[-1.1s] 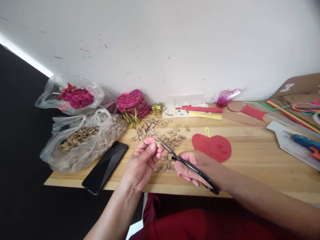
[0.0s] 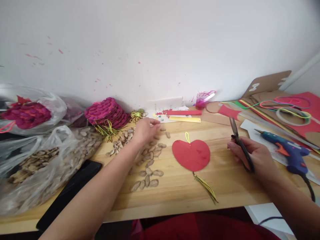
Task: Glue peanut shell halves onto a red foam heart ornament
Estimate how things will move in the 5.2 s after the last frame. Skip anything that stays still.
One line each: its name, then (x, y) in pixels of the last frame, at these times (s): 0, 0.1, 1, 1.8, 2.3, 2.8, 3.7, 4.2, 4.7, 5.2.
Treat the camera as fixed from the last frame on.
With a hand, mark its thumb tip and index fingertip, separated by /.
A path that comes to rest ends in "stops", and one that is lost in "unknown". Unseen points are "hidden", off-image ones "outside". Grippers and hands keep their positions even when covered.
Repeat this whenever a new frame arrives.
black scissors: (239, 142) (236, 142) (224, 150) (223, 149) (222, 149) stops
left hand: (159, 126)/(159, 126) (151, 123)/(151, 125) (143, 140)/(145, 140) (129, 146)/(131, 145) (143, 137)/(145, 136) (146, 134)/(147, 134) (136, 140)/(145, 136) (131, 138)/(132, 136) (133, 137)/(136, 138) (139, 139)/(141, 139)
right hand: (224, 146)/(230, 148) (223, 147)/(228, 149) (215, 153)/(224, 154) (217, 153)/(220, 150) (215, 154)/(221, 152) stops

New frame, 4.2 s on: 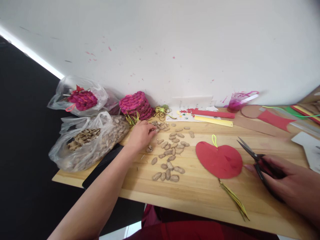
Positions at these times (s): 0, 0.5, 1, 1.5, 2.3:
left hand: (155, 131)/(156, 129) (157, 130)/(159, 132) (163, 133)/(164, 133) (156, 127)/(159, 127) (168, 125)/(170, 127)

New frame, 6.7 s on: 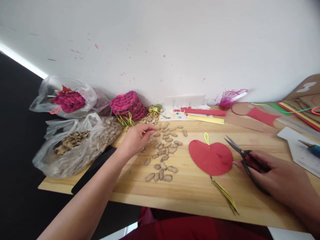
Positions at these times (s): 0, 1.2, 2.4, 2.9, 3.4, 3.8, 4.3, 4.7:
black scissors: (247, 157) (259, 154) (268, 142) stops
blue hot glue gun: (315, 150) (315, 150) outside outside (284, 144) (262, 118) (250, 118) (248, 117)
red foam heart ornament with yellow tassel: (211, 157) (211, 157) (211, 157) (212, 158) (208, 151) stops
cluster of peanut shell halves: (164, 155) (174, 132) (176, 137) stops
left hand: (153, 130)/(156, 129) (178, 145)/(175, 128) (189, 158)/(197, 153) (199, 168)/(207, 164) (204, 167)/(212, 162) (179, 125)/(186, 122) (186, 133)/(194, 126) (184, 133)/(192, 124)
right hand: (240, 161)/(249, 164) (252, 158)/(261, 161) outside outside (265, 153)/(264, 159) (247, 129)/(247, 133) (239, 133)/(245, 135) (239, 132)/(241, 134)

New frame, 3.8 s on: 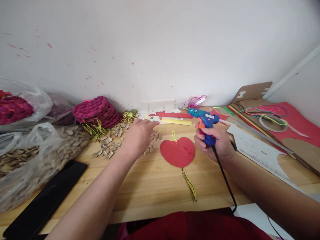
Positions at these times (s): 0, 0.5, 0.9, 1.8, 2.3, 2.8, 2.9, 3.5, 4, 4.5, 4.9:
blue hot glue gun: (206, 120) (202, 120) stops
peanut shell half: hidden hidden hidden hidden hidden hidden hidden hidden hidden (161, 139) (182, 145)
left hand: (151, 130)/(158, 126) (159, 137)/(166, 129) (157, 137)/(164, 128) (168, 144)/(177, 130) (170, 144)/(181, 132) (170, 144)/(180, 134) (171, 144)/(181, 134) (149, 134)/(153, 133) (157, 139)/(157, 137) (163, 139)/(161, 138) (180, 142)/(180, 142)
right hand: (201, 129)/(202, 133) (198, 133)/(203, 134) (198, 132)/(201, 133) (197, 134)/(199, 137) (196, 135)/(199, 138) stops

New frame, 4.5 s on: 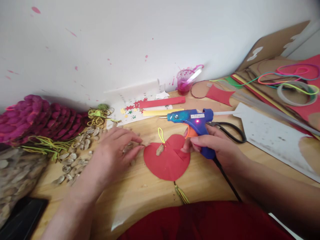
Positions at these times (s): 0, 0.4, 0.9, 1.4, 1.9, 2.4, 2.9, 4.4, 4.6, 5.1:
peanut shell half: (144, 143) (172, 147) (170, 147) (170, 147) (170, 147) (170, 147) (170, 147) (170, 147) (170, 147) (172, 150)
peanut shell half: hidden hidden hidden hidden hidden hidden hidden (156, 137) (141, 134) (141, 127)
left hand: (144, 146)/(142, 143) (169, 149)/(169, 147) (152, 144)/(155, 142) (157, 150)/(164, 146) (151, 145)/(157, 140) (113, 140)/(117, 139) (122, 149)/(124, 150) (155, 138)/(154, 138) (143, 134)/(143, 134) (175, 147)/(174, 150)
right hand: (191, 139)/(199, 142) (190, 140)/(198, 144) (190, 140)/(194, 141) (189, 139)/(194, 141) (189, 139)/(193, 140) (189, 138)/(196, 145) (189, 134)/(196, 144) (190, 132)/(198, 136) stops

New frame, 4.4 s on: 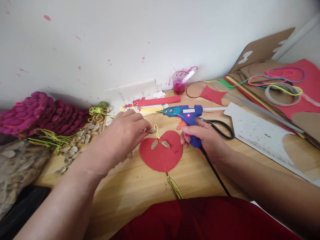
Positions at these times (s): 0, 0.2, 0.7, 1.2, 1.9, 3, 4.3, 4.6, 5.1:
blue hot glue gun: (187, 115) (187, 115) (187, 115) (188, 116) (187, 115) (186, 116) (185, 116) (186, 116) (182, 122)
peanut shell half: (154, 144) (154, 144) hidden hidden hidden (156, 144) (157, 142) (157, 144) (164, 145)
peanut shell half: (151, 131) (137, 129) (138, 123) stops
left hand: (150, 133)/(150, 133) (140, 130)/(140, 129) (169, 141)/(168, 144) (167, 149)/(170, 147) (163, 146)/(166, 145) (156, 141)/(158, 141) (154, 145)/(156, 143) (155, 145)/(155, 144) (163, 150)/(162, 146)
right hand: (181, 127)/(188, 131) (181, 127)/(188, 131) (182, 127)/(187, 130) (181, 127)/(188, 131) (181, 128)/(186, 130) (181, 128)/(186, 131) (179, 129)/(184, 132) (179, 129)/(183, 131) (173, 138)/(176, 138)

